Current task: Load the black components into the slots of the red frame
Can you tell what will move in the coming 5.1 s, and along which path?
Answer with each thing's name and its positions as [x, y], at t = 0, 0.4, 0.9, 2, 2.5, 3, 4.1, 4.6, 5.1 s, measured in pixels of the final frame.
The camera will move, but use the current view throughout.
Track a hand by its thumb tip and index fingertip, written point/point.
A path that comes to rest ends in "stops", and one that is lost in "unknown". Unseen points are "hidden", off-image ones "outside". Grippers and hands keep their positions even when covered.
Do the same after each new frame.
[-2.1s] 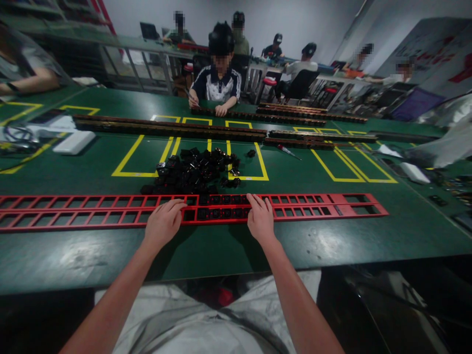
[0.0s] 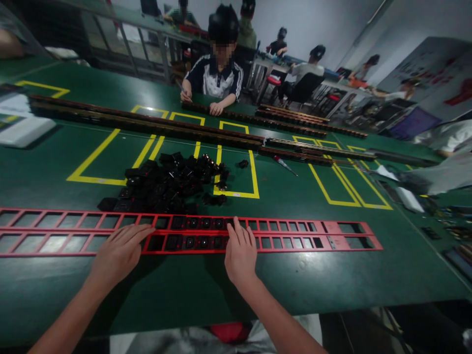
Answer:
long red slotted frame: [191, 233] [191, 233] [201, 235] [196, 232] [187, 229] stops
black square component: hidden hidden hidden hidden hidden [224, 211] [235, 220] stops
left hand: [137, 242]/[156, 229] [139, 240]/[153, 231] [190, 234]/[193, 223] [209, 231]/[207, 220] [228, 204]/[226, 195] [228, 218]/[232, 204] [242, 230]/[244, 218] stops
right hand: [231, 239]/[226, 224] [229, 240]/[225, 223] [255, 242]/[251, 227] [289, 243]/[285, 231] stops

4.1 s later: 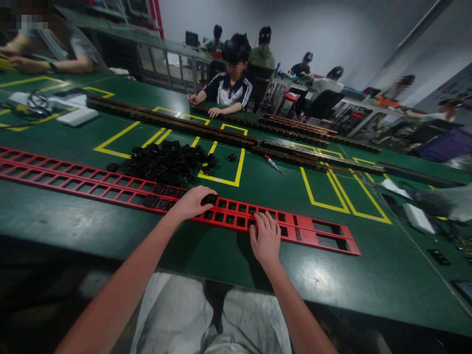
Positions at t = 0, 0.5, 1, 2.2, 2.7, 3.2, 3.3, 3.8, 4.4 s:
black square component: hidden hidden hidden hidden hidden [209, 195] [216, 202] [228, 200] [222, 203]
left hand: [210, 205]/[215, 196] [210, 205]/[215, 197] [211, 205]/[214, 198] [194, 183]/[195, 178] [189, 182]/[193, 177] [212, 198]/[214, 185] [216, 204]/[219, 189] [210, 202]/[214, 193] [210, 204]/[213, 198]
right hand: [253, 225]/[253, 215] [253, 225]/[253, 214] [253, 225]/[253, 215] [253, 225]/[253, 215] [253, 225]/[253, 215] [245, 218]/[241, 210] [232, 212]/[230, 204] [226, 205]/[226, 194] [222, 208]/[219, 196]

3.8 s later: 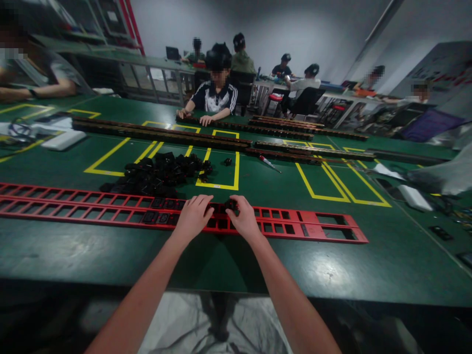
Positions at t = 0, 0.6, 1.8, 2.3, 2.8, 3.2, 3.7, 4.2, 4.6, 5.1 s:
black square component: [232, 205] [230, 206] [227, 208] [226, 207] [227, 207] [223, 210] stops
black square component: hidden hidden hidden hidden hidden hidden [206, 184] [217, 194] [230, 202] [234, 206]
left hand: [213, 208]/[216, 199] [213, 210]/[216, 204] [213, 210]/[215, 204] [213, 210]/[215, 204] [213, 210]/[215, 204] [212, 189]/[210, 177] [209, 188]/[208, 183] [221, 199]/[222, 186] [229, 207]/[231, 190] [202, 213]/[204, 204]

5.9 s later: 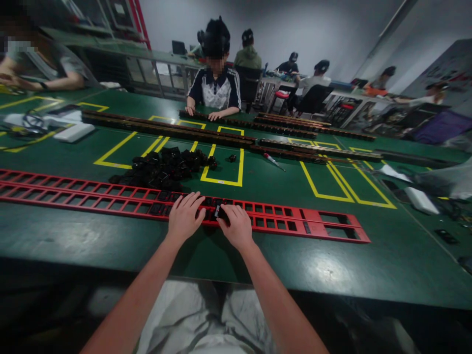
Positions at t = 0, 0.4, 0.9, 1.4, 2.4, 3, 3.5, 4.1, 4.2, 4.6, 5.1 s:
black square component: [221, 212] [218, 214] [215, 217] [212, 217] [214, 217] [214, 217] [214, 217] hidden hidden hidden hidden
black square component: hidden hidden hidden hidden hidden [205, 184] [200, 186] [221, 211] [221, 211] [224, 211] [226, 209]
left hand: [202, 209]/[205, 199] [202, 209]/[205, 198] [202, 209]/[205, 199] [202, 209]/[205, 199] [189, 180]/[189, 170] [200, 187]/[208, 180] [202, 188]/[203, 184] [214, 217]/[215, 211] [213, 217]/[216, 213] [213, 218]/[219, 211] [212, 220]/[222, 210]
right hand: [219, 218]/[219, 207] [218, 221]/[217, 209] [217, 222]/[215, 210] [216, 221]/[214, 211] [216, 221]/[215, 211] [216, 221]/[214, 211] [216, 220]/[215, 210] [224, 219]/[220, 207] [225, 218]/[221, 206] [223, 217]/[225, 205] [226, 218]/[224, 215]

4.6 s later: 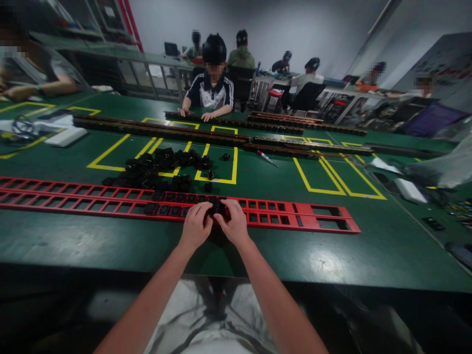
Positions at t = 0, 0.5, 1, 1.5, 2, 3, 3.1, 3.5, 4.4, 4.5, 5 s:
black square component: [218, 206] [220, 205] [235, 208] [233, 210] [227, 211] [224, 214] [223, 214] [219, 213] stops
right hand: [217, 213]/[219, 201] [220, 214]/[218, 211] [233, 207]/[231, 202] [233, 213]/[231, 204] [227, 215]/[226, 205] [224, 218]/[220, 214] stops

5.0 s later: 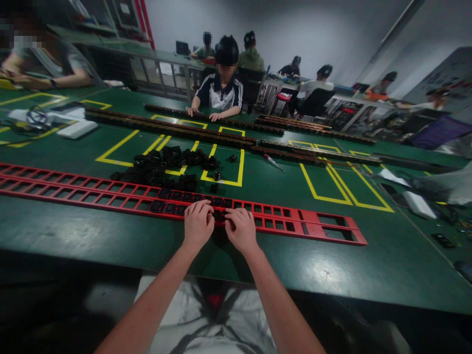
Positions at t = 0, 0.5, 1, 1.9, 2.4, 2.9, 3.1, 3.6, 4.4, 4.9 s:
black square component: hidden [214, 188] [215, 188] [223, 191] [227, 195] [242, 202] [250, 201] [244, 204] [245, 208] [241, 215]
left hand: [208, 214]/[212, 214] [210, 206]/[213, 207] [214, 190]/[216, 186] [217, 195]/[222, 187] [220, 197]/[221, 191] [230, 207]/[233, 197] [231, 208]/[234, 198] [232, 211]/[234, 197] [230, 211]/[233, 199] [227, 207]/[233, 198]
right hand: [228, 220]/[224, 219] [228, 220]/[225, 219] [228, 220]/[225, 218] [228, 219]/[226, 204] [221, 222]/[222, 202] [234, 215]/[235, 201] [241, 215]/[243, 200] [241, 215]/[237, 208] [241, 216]/[243, 209] [239, 220]/[238, 208]

